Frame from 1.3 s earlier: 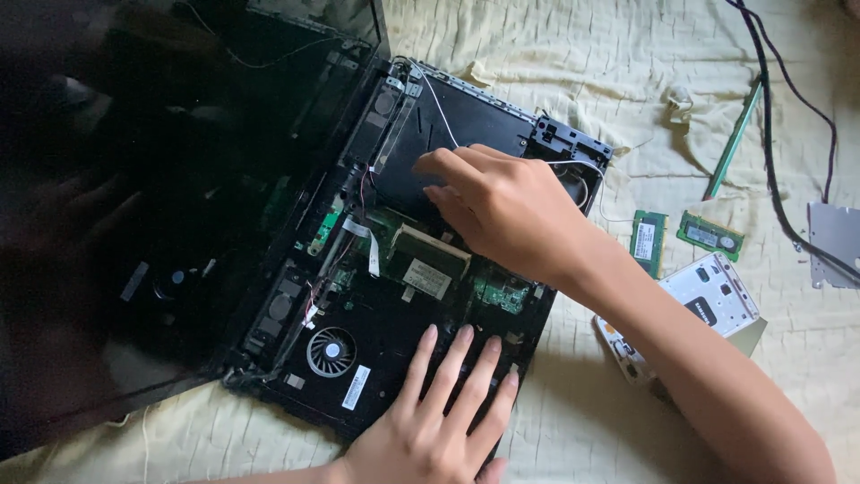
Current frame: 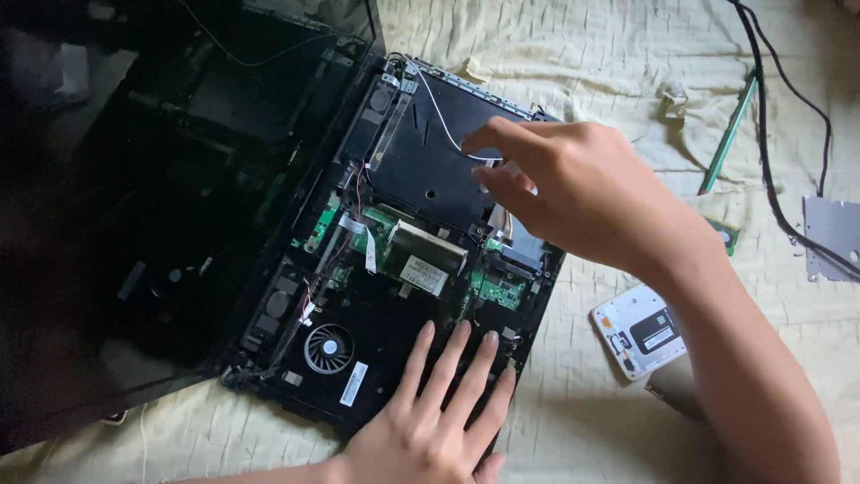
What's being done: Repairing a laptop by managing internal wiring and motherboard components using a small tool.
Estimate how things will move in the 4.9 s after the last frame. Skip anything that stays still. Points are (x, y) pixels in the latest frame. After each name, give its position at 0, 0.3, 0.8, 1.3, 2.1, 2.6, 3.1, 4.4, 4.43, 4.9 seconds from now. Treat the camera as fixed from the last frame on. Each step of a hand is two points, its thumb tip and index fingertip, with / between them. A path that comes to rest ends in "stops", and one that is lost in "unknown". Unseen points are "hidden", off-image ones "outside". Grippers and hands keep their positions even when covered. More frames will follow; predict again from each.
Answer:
right hand: (479, 182)/(470, 151) (482, 199)/(469, 178) (478, 207)/(469, 186) (480, 210)/(472, 189) (507, 182)/(498, 162) (492, 171)/(496, 167) (495, 182)/(489, 165) (495, 183)/(491, 174) stops

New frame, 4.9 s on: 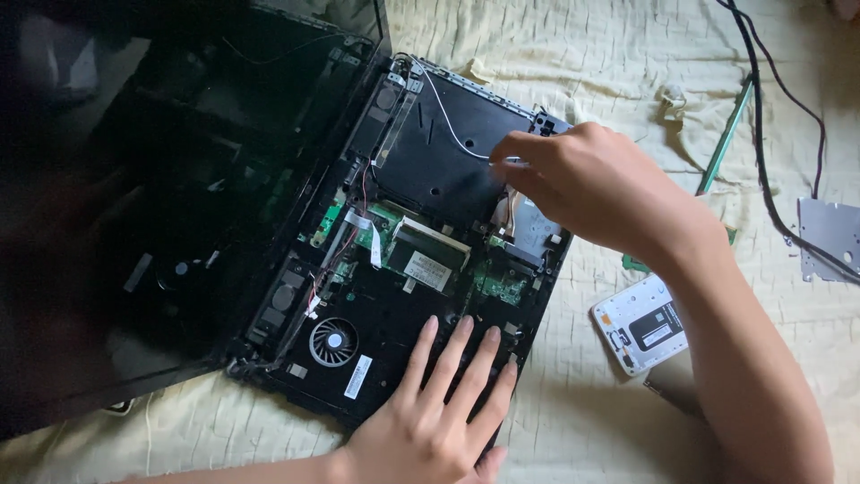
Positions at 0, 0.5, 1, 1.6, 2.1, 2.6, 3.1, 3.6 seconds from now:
right hand: (502, 176)/(497, 171) (501, 179)/(497, 170) (503, 174)/(499, 169) (498, 178)/(485, 159) (486, 193)/(468, 176) (467, 210)/(443, 190) (480, 208)/(456, 186) (471, 213)/(464, 201)

